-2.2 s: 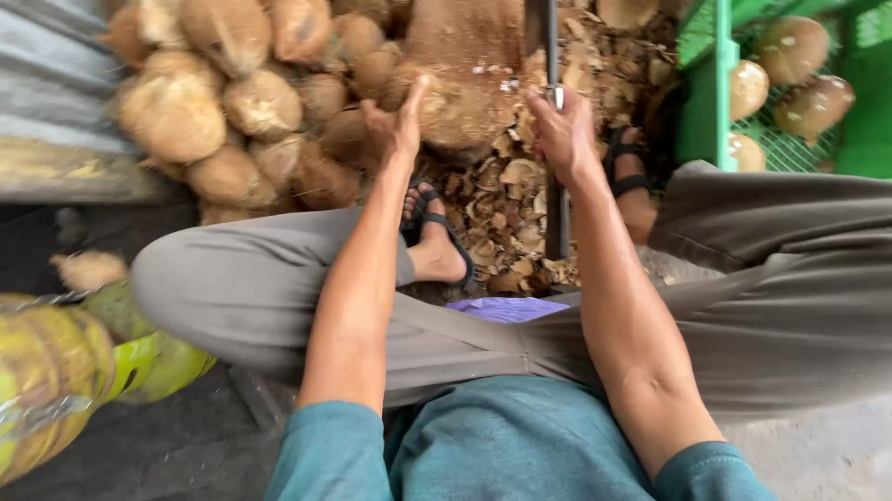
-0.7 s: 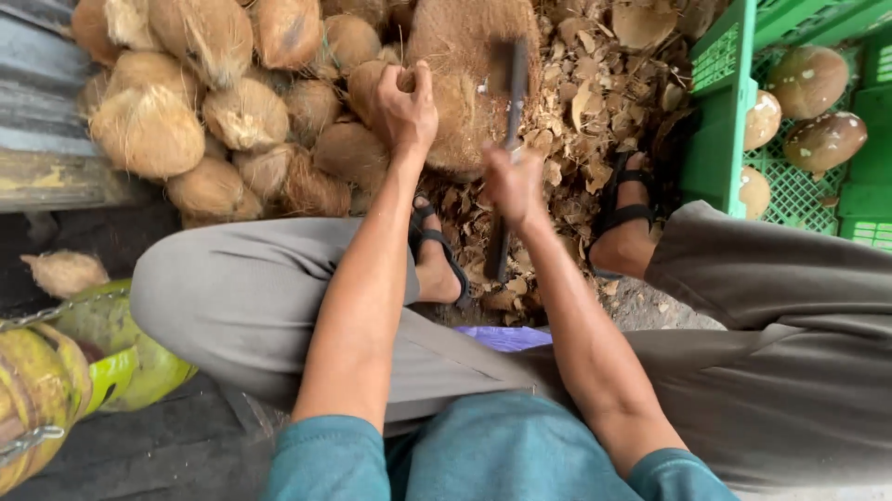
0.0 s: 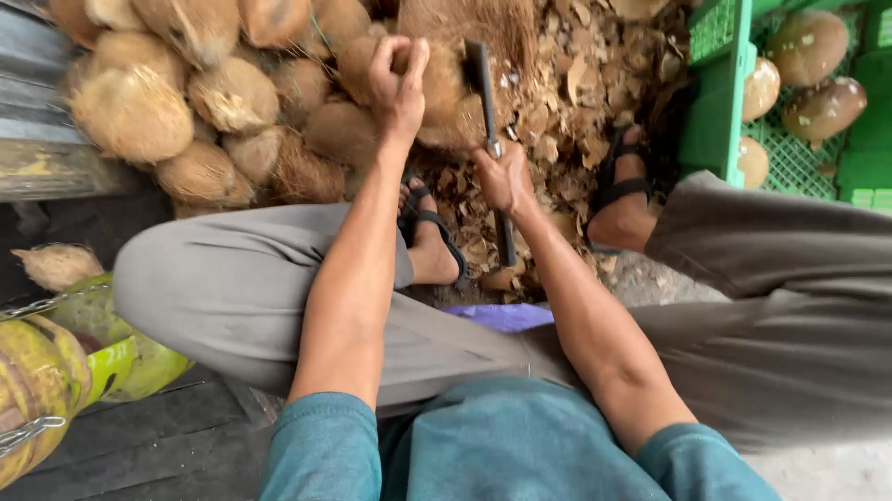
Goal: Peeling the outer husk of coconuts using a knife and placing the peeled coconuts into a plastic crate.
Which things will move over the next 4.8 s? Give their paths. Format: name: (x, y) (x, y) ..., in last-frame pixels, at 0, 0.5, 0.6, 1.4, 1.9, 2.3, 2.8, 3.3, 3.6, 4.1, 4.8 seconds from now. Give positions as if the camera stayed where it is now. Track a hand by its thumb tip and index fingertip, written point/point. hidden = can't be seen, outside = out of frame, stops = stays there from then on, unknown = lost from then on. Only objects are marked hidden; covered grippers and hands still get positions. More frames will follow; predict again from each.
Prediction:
long-handled cleaver knife: (495, 149) (544, 107) (504, 137) (538, 115) (538, 115) (538, 115) (538, 115) (564, 119) (576, 80) (515, 151) (538, 115)
brown fibrous coconut: (429, 84) (428, 90) (428, 88) (420, 86) (441, 62) (430, 51) (433, 63) (432, 74) (433, 70) (438, 80) (446, 77)
piece of coconut husk: hidden hidden hidden hidden (468, 128) (532, 247) hidden hidden hidden hidden hidden
left hand: (422, 44)/(416, 63) (411, 43)/(420, 62) (415, 42)/(424, 55) (393, 37)/(408, 62) (480, 78)/(438, 25) (459, 31)/(402, 16) (479, 63)/(421, 9) (442, 42)/(424, 39) (434, 31)/(428, 45) (442, 44)/(423, 39) (429, 26)/(440, 47)
right hand: (473, 140)/(459, 156) (509, 91)/(519, 126) (482, 147)/(468, 161) (458, 114)/(475, 75) (458, 135)/(458, 137) (509, 257)/(505, 266) (483, 39)/(500, 14) (547, 140)/(559, 112) (551, 97)/(557, 80) (500, 158)/(500, 155) (515, 103)/(518, 128)

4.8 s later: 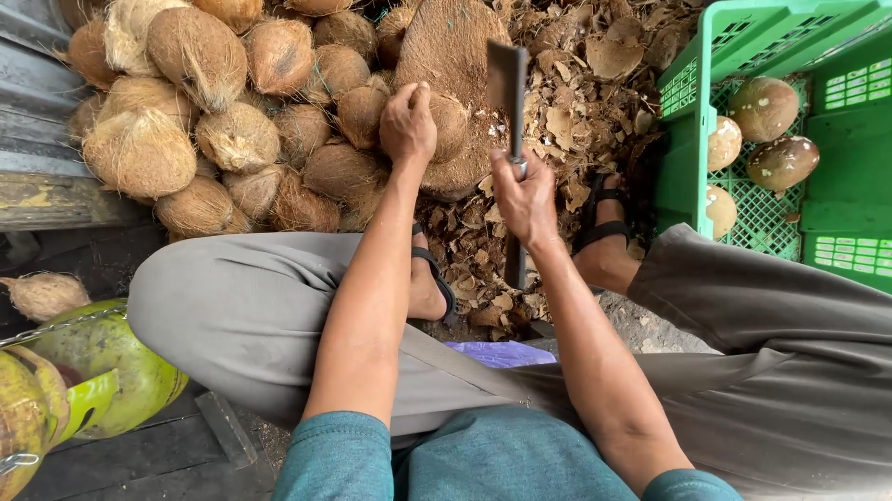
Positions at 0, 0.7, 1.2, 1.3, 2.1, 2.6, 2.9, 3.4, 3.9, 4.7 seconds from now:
long-handled cleaver knife: (516, 166) (537, 143) (538, 152) (491, 173) (487, 182) (505, 180) (522, 165) (524, 142) (531, 138) (497, 166)
left hand: (417, 83)/(428, 100) (430, 70)/(433, 108) (434, 79)/(433, 105) (436, 79)/(436, 102) (437, 76)/(440, 100) (424, 84)/(421, 101) (431, 82)/(428, 100) (426, 70)/(434, 97) (432, 67)/(430, 95) (435, 68)/(432, 95)
right hand: (495, 155)/(498, 177) (512, 127)/(510, 164) (515, 130)/(509, 170) (464, 163)/(472, 190) (469, 182)/(457, 195) (485, 173)/(492, 182) (500, 154)/(502, 165) (499, 125)/(498, 154) (513, 115)/(502, 134) (473, 155)/(485, 177)

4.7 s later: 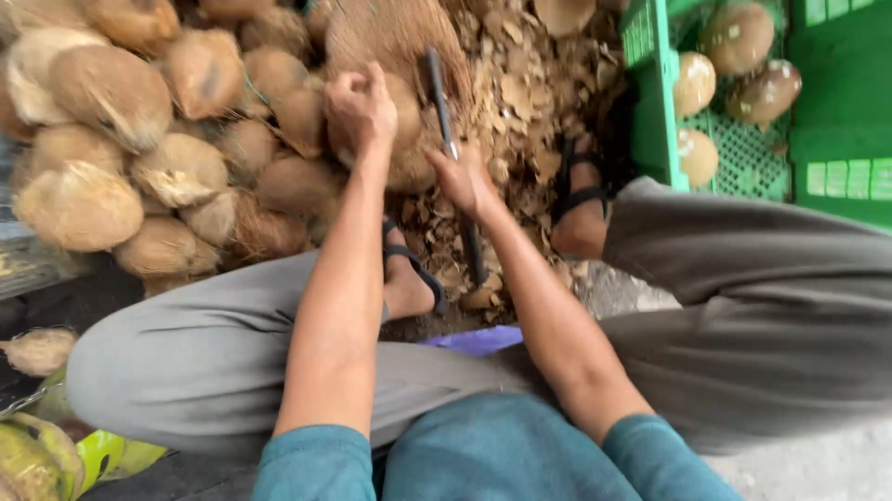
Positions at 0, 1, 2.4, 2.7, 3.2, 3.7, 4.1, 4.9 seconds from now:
long-handled cleaver knife: (453, 154) (475, 158) (496, 134) (472, 166) (456, 167) (463, 171) (490, 147) (478, 154)
brown fibrous coconut: (383, 113) (405, 114) (405, 111) (401, 110) (390, 121) (396, 124) (404, 107) (400, 107)
left hand: (368, 59)/(372, 88) (397, 71)/(402, 88) (390, 67)/(402, 89) (386, 67)/(392, 77) (385, 78)/(373, 93) (412, 114)/(377, 85) (394, 62)/(396, 87) (397, 62)/(398, 88)
right hand: (425, 148)/(441, 169) (452, 148)/(469, 174) (469, 119)/(474, 167) (448, 156)/(466, 183) (429, 161)/(449, 189) (438, 168)/(447, 185) (463, 139)/(471, 164) (449, 144)/(454, 167)

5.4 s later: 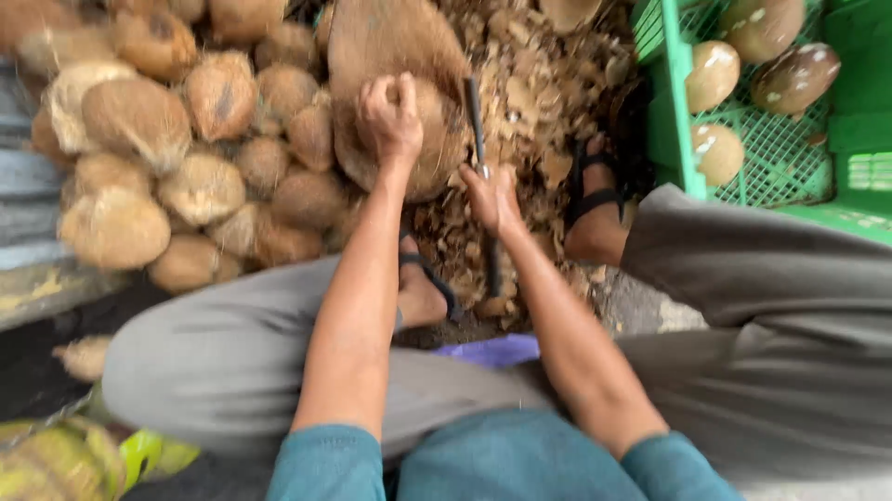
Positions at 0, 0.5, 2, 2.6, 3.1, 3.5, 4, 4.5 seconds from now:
long-handled cleaver knife: (484, 173) (492, 151) (475, 161) (509, 132) (472, 167) (472, 166) (484, 162) (508, 152)
left hand: (404, 75)/(406, 93) (404, 76)/(405, 101) (403, 73)/(407, 94) (401, 74)/(404, 100) (411, 82)/(409, 96) (408, 84)/(406, 101) (420, 89)/(392, 102) (431, 111)/(402, 87)
right hand: (461, 166)/(472, 186) (465, 144)/(476, 173) (451, 152)/(474, 183) (486, 111)/(485, 143) (447, 165)/(452, 185) (447, 163)/(462, 187) (463, 166)/(468, 173) (489, 149)/(488, 158)

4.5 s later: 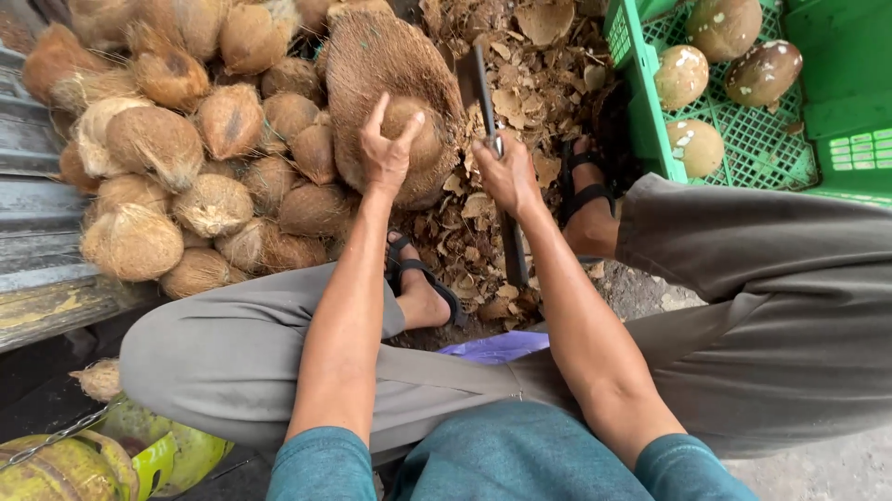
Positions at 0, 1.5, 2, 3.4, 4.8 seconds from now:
long-handled cleaver knife: (495, 146) (487, 134) (472, 153) (474, 169) (477, 161)
left hand: (421, 112)/(394, 94) (394, 88)/(408, 101) (393, 85)/(406, 99) (402, 90)/(407, 103) (395, 109)/(390, 116)
right hand: (477, 144)/(477, 153) (459, 128)/(470, 156) (448, 148)/(468, 170) (450, 167)/(467, 187) (455, 159)/(477, 177)

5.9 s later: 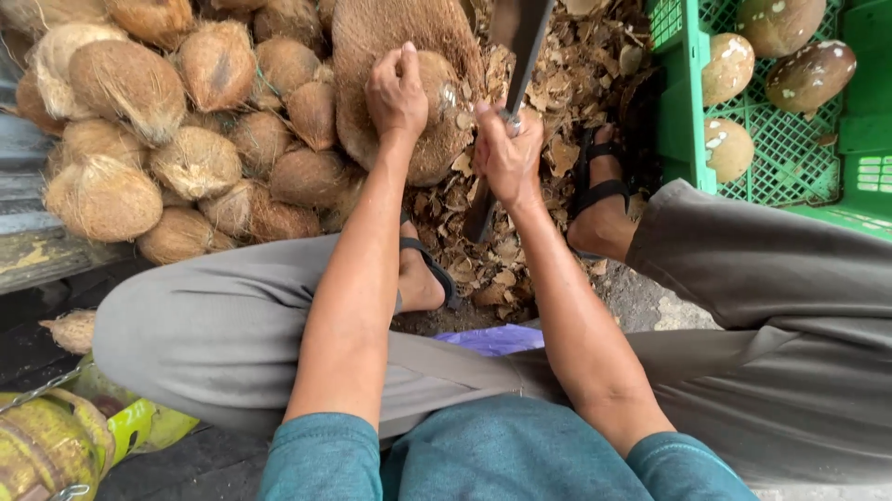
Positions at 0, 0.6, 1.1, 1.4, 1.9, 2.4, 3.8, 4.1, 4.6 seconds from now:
long-handled cleaver knife: (509, 122) (480, 129) (516, 108) (503, 113) (510, 106) (496, 149) (479, 148) (502, 129) (483, 154)
left hand: (404, 44)/(417, 67) (399, 51)/(414, 66) (404, 54)/(417, 75) (407, 50)/(419, 65) (407, 52)/(417, 59) (452, 72)/(414, 68) (399, 60)/(413, 82) (401, 63)/(416, 85) (404, 67)/(415, 78)
right hand: (486, 106)/(485, 137) (452, 122)/(463, 156) (486, 90)/(491, 124) (466, 98)/(468, 127) (483, 92)/(485, 125) (474, 153)/(482, 158) (455, 137)/(470, 166) (471, 118)/(478, 149) (461, 151)/(472, 167)

